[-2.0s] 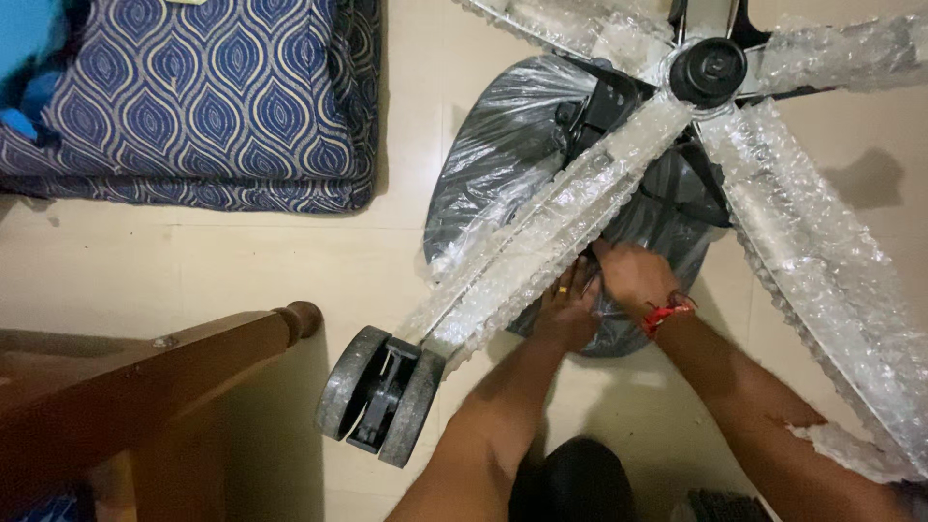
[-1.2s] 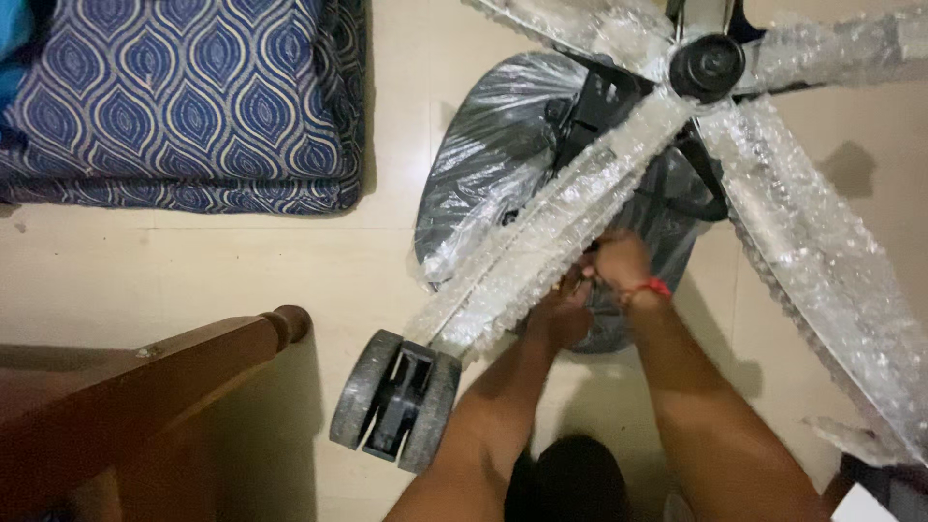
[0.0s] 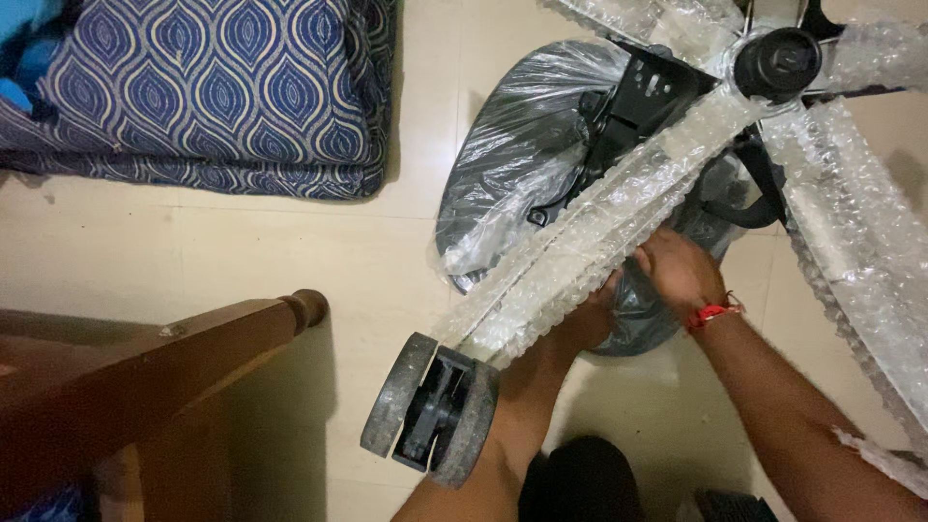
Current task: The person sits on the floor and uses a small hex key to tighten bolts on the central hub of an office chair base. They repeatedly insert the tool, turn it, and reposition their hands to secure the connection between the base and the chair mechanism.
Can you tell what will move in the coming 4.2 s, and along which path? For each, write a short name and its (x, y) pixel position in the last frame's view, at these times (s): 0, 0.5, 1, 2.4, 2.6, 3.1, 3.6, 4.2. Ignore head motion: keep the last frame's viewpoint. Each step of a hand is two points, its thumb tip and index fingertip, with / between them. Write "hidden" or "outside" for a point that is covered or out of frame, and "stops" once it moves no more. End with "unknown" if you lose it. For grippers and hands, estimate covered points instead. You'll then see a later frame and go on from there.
left hand: (615, 326)/(617, 282) (611, 326)/(612, 283) (610, 322)/(607, 279) (569, 279)/(545, 244) (590, 297)/(575, 257) (595, 302)/(598, 256) (605, 275)/(597, 249) (631, 254)/(631, 245)
right hand: (636, 254)/(639, 238) (631, 265)/(637, 266) (636, 282)/(636, 274) (615, 257)/(608, 246) (617, 245)/(610, 236) (632, 253)/(625, 247) (635, 295)/(630, 284) (659, 378)/(652, 368)

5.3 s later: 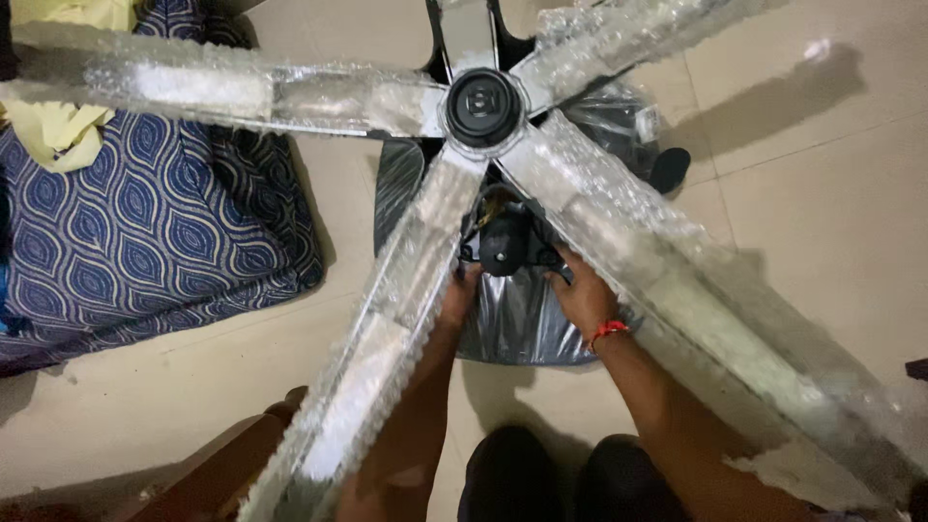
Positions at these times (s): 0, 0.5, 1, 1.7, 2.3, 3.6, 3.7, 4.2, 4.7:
black hex key: hidden hidden hidden (574, 328) (570, 272) (566, 261) (566, 267) stops
left hand: (483, 274)/(460, 257) (483, 276)/(466, 262) (477, 272)/(453, 250) (570, 331)/(570, 332) (549, 275)/(540, 262) (549, 274)/(545, 261) stops
right hand: (546, 273)/(557, 239) (550, 271)/(563, 239) (559, 293)/(565, 253) (585, 340)/(583, 329) (585, 282)/(586, 279) (585, 270)/(581, 263) (582, 279)/(584, 275) (584, 275)/(573, 268) (582, 270)/(572, 262)

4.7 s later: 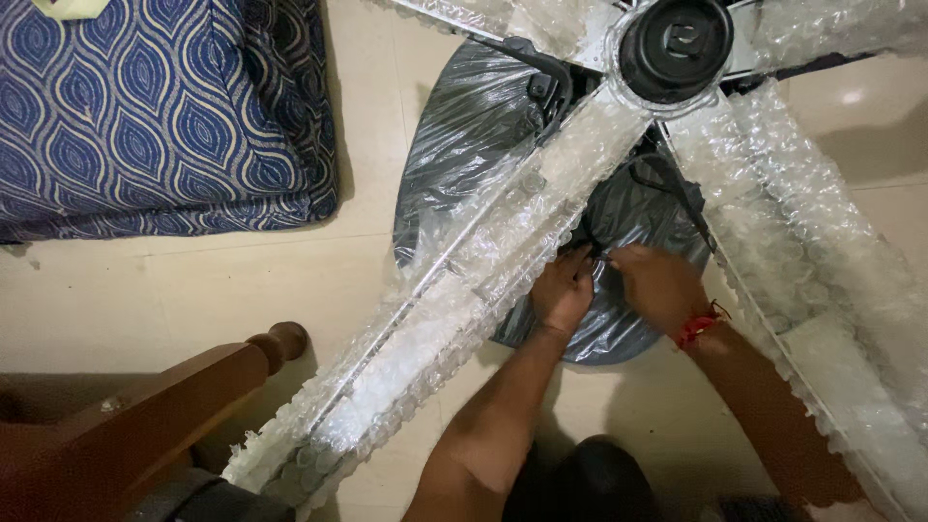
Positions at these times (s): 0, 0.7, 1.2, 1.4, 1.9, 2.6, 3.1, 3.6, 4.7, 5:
black hex key: (602, 260) (604, 256) (603, 257) (603, 256) (602, 255) (589, 274) (581, 259) (574, 266) (593, 261) (598, 259)
left hand: (587, 260)/(588, 243) (586, 262)/(585, 245) (583, 261)/(586, 245) (583, 263)/(587, 244) (586, 265)/(587, 246) (577, 271)/(584, 246) (576, 271)/(579, 247) (522, 242)/(529, 215) (510, 236)/(514, 211) (533, 240)/(535, 214)
right hand: (627, 267)/(615, 256) (623, 262)/(625, 262) (629, 270)/(619, 257) (625, 269)/(618, 259) (628, 263)/(619, 256) (596, 263)/(602, 257) (591, 267)/(581, 254) (578, 267)/(581, 257) (588, 262)/(582, 256) (606, 266)/(605, 262)

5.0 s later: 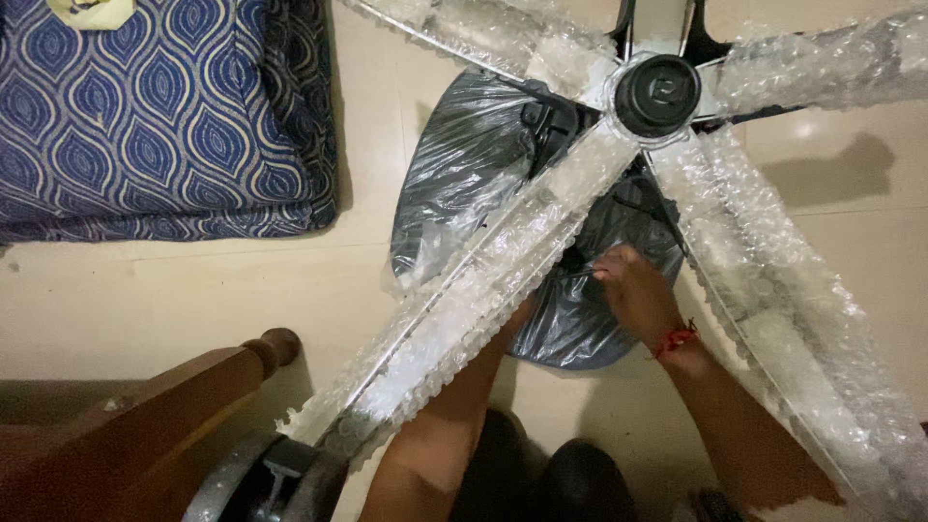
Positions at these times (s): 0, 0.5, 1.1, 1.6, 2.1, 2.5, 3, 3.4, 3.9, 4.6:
black hex key: (592, 267) (623, 299) (636, 364) (642, 377) (628, 353) (631, 368) (625, 394) (636, 383) (609, 323) (591, 283)
small black bolt: hidden hidden hidden hidden (554, 331) (572, 365) (583, 369) (584, 372) (550, 350) hidden
left hand: (534, 248)/(535, 225) (573, 275)/(565, 247) (575, 268)/(575, 257) (560, 283)/(562, 271) (546, 336)/(550, 324) (556, 363)/(563, 357) (573, 370)/(581, 363) (582, 375)/(595, 363) (551, 349)/(556, 343) (556, 298)/(564, 268)
right hand: (599, 273)/(597, 269) (629, 303)/(629, 305) (646, 384)/(641, 383) (649, 394)/(642, 395) (626, 359)/(624, 350) (596, 363)/(588, 353) (590, 378)/(592, 368) (587, 377)/(589, 374) (591, 325)/(607, 310) (586, 269)/(597, 256)

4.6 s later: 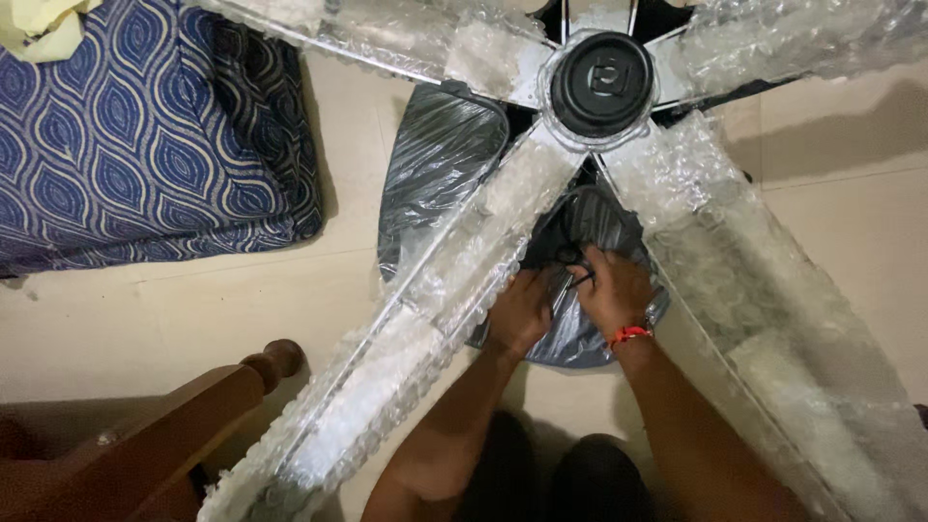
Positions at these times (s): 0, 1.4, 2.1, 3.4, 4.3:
black hex key: (581, 280) (576, 277) (561, 259) (586, 387) (614, 432)
small black bolt: hidden hidden hidden (576, 379) (594, 395)
left hand: (545, 299)/(551, 267) (547, 299)/(556, 260) (540, 296)/(547, 270) (573, 369)/(576, 359) (586, 402)/(597, 381)
right hand: (575, 266)/(586, 251) (584, 266)/(587, 233) (574, 266)/(565, 246) (591, 376)/(588, 377) (604, 411)/(600, 396)

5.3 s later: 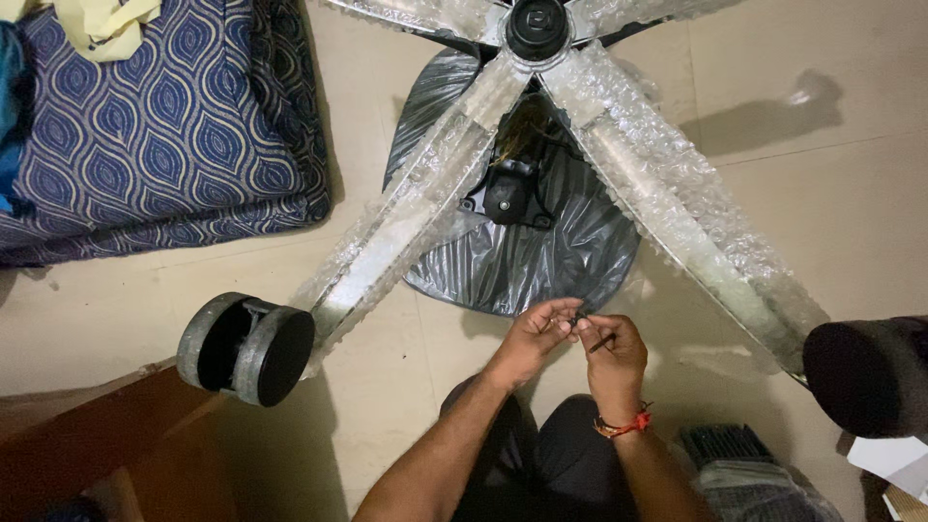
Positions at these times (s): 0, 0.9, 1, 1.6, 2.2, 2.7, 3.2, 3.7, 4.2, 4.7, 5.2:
black hex key: (600, 341) (599, 345) (598, 346) (595, 371) (638, 369) (664, 390) (638, 385) (632, 396) (616, 404) (646, 393) (630, 400)
small black bolt: (576, 318) (574, 321) (575, 322) (588, 337) (601, 361) (615, 404) (574, 383) (577, 400) (589, 400) (585, 387) (604, 390)
left hand: (568, 325)/(579, 306) (564, 325)/(569, 313) (567, 329)/(572, 319) (577, 339)/(583, 330) (587, 359)/(594, 352) (606, 414)/(616, 399) (589, 390)/(592, 385) (596, 407)/(593, 397) (593, 403)/(586, 399) (579, 378)/(573, 386) (599, 398)/(596, 389)
right hand: (583, 324)/(587, 319) (582, 326)/(585, 323) (585, 325)/(587, 322) (590, 349)/(592, 326) (637, 375)/(631, 358) (626, 375)/(611, 371) (606, 379)/(591, 377) (600, 388)/(587, 383) (601, 398)/(596, 390) (616, 384)/(603, 379) (607, 386)/(596, 365)

